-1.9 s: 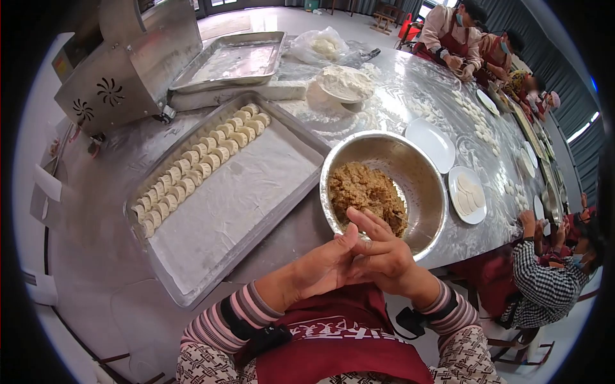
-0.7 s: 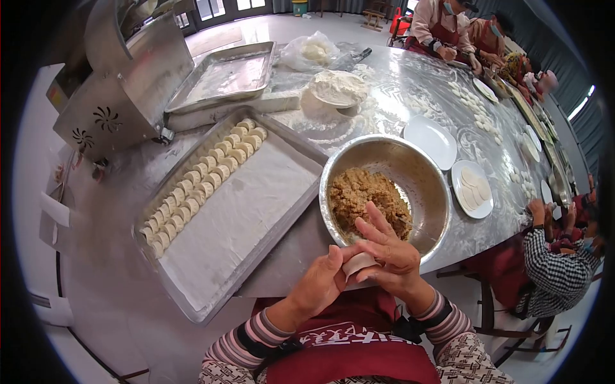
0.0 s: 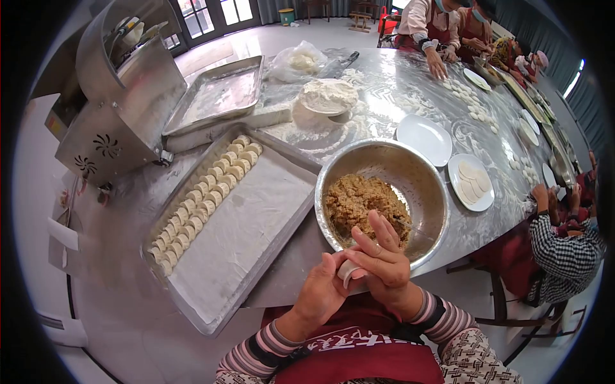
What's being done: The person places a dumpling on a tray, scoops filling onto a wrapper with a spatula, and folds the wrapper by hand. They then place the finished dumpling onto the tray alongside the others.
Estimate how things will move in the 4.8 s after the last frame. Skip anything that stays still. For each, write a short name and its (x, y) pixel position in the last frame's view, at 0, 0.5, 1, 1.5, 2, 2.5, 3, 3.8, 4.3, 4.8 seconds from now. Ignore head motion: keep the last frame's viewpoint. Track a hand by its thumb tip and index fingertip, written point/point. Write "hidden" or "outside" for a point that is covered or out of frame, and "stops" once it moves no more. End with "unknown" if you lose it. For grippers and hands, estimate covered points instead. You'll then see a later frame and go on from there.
folded crescent dumpling: (348, 272) (334, 275) (230, 282) (174, 278) stops
left hand: (320, 252)/(360, 247) (301, 256)/(348, 250) (179, 299)/(218, 286) (169, 327)/(166, 316) unknown
right hand: (350, 282)/(349, 250) (340, 280)/(343, 253) (222, 324)/(198, 310) (171, 288)/(173, 279) (177, 282)/(179, 277) (173, 281)/(175, 276) (203, 295)/(193, 279) (471, 239)/(471, 233) (469, 166)/(473, 165) (467, 169)/(469, 167)

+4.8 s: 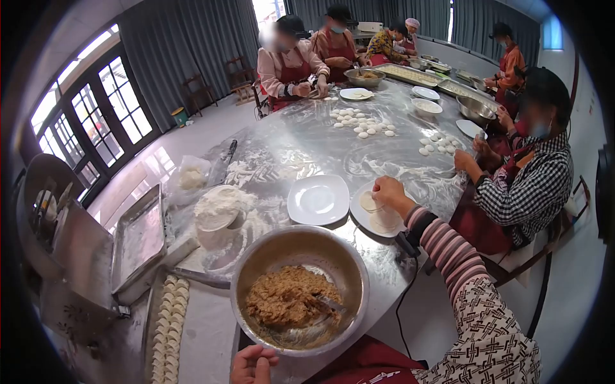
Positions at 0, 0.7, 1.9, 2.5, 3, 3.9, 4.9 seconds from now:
round dumpling wrapper: (369, 201) (269, 336) (262, 345) (252, 347) (257, 362) (261, 370) (247, 357)
flat metal spatula: (331, 304) (331, 304) (331, 304) (331, 304) (330, 304) (310, 326) (307, 311)
empty white plate: (318, 200) (318, 200) (334, 197) (402, 190) (393, 199) stops
left hand: (262, 357)/(261, 347) (267, 342)/(273, 328) (269, 347)/(263, 336) (251, 352)/(256, 345) (252, 361)/(255, 351) (257, 367)/(261, 359) (232, 356)/(245, 344)
right hand: (374, 197)/(376, 193) (351, 238)/(351, 226) (357, 187)/(358, 187) (429, 199)/(433, 200) (349, 326)/(338, 307) (305, 332)/(299, 328) (306, 305)/(303, 308)

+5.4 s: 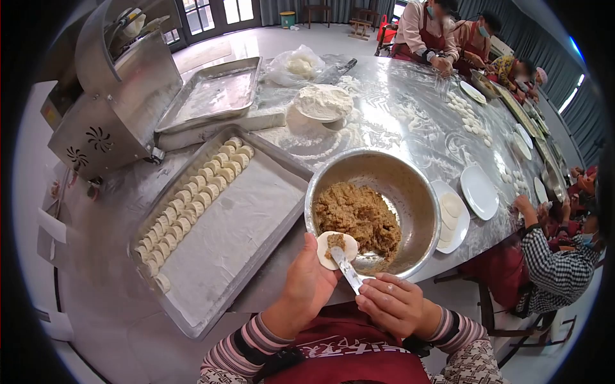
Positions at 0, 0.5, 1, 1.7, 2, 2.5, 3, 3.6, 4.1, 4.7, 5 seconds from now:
round dumpling wrapper: (336, 249) (304, 253) (294, 252) (336, 244) (333, 242) (332, 246) (335, 257) (335, 252) (334, 254) (335, 258) (340, 261)
flat metal spatula: (350, 272) (377, 255) (371, 235) (352, 256) (343, 264) (345, 267) (382, 250) (387, 249) (396, 205) (389, 235) (383, 246)
left hand: (305, 230)/(339, 226) (270, 239)/(305, 235) (269, 239)/(295, 234) (304, 227)/(336, 224) (299, 228)/(333, 223) (300, 231)/(333, 226) (305, 234)/(344, 237) (304, 231)/(343, 232) (300, 230)/(340, 234) (304, 234)/(344, 238) (307, 235)/(348, 242)
right hand: (365, 305)/(363, 298) (376, 258)/(374, 252) (390, 228)/(382, 229) (369, 292)/(368, 285) (364, 304)/(359, 295) (363, 303)/(359, 296) (403, 243)/(395, 243) (409, 248)/(404, 240) (411, 195)/(407, 201) (415, 224)/(408, 226) (410, 233)/(402, 236)

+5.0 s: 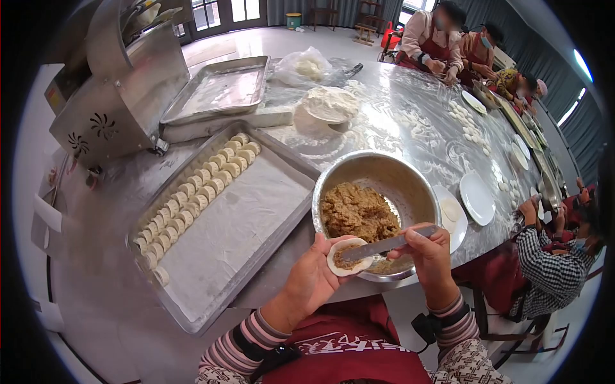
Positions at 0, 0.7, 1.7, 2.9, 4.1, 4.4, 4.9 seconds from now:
round dumpling wrapper: (349, 256) (351, 259) (354, 271) (351, 274) (354, 273) (356, 271) (355, 278)
left hand: (318, 230)/(356, 239) (319, 234)/(356, 239) (361, 281)/(357, 252) (362, 281)/(356, 260) (364, 277)/(358, 258) (361, 276)/(359, 256) (360, 283)/(360, 260)
right hand: (415, 232)/(408, 234) (401, 250)/(407, 236) (365, 276)/(369, 260) (368, 273)/(373, 265) (371, 275)/(376, 267) stops

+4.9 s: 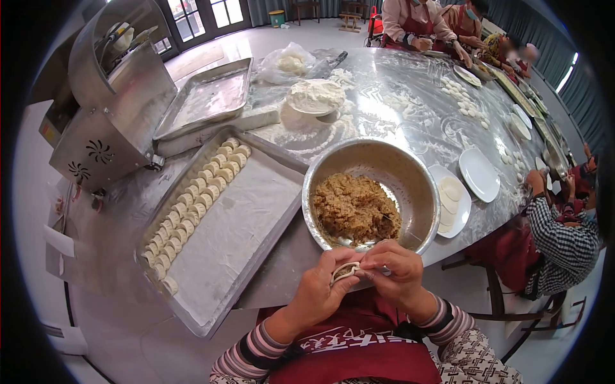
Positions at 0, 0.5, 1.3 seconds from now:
round dumpling wrapper: (346, 272) (344, 261) (341, 258)
left hand: (353, 276)/(350, 253) (347, 268)/(346, 247) (346, 267)/(339, 240)

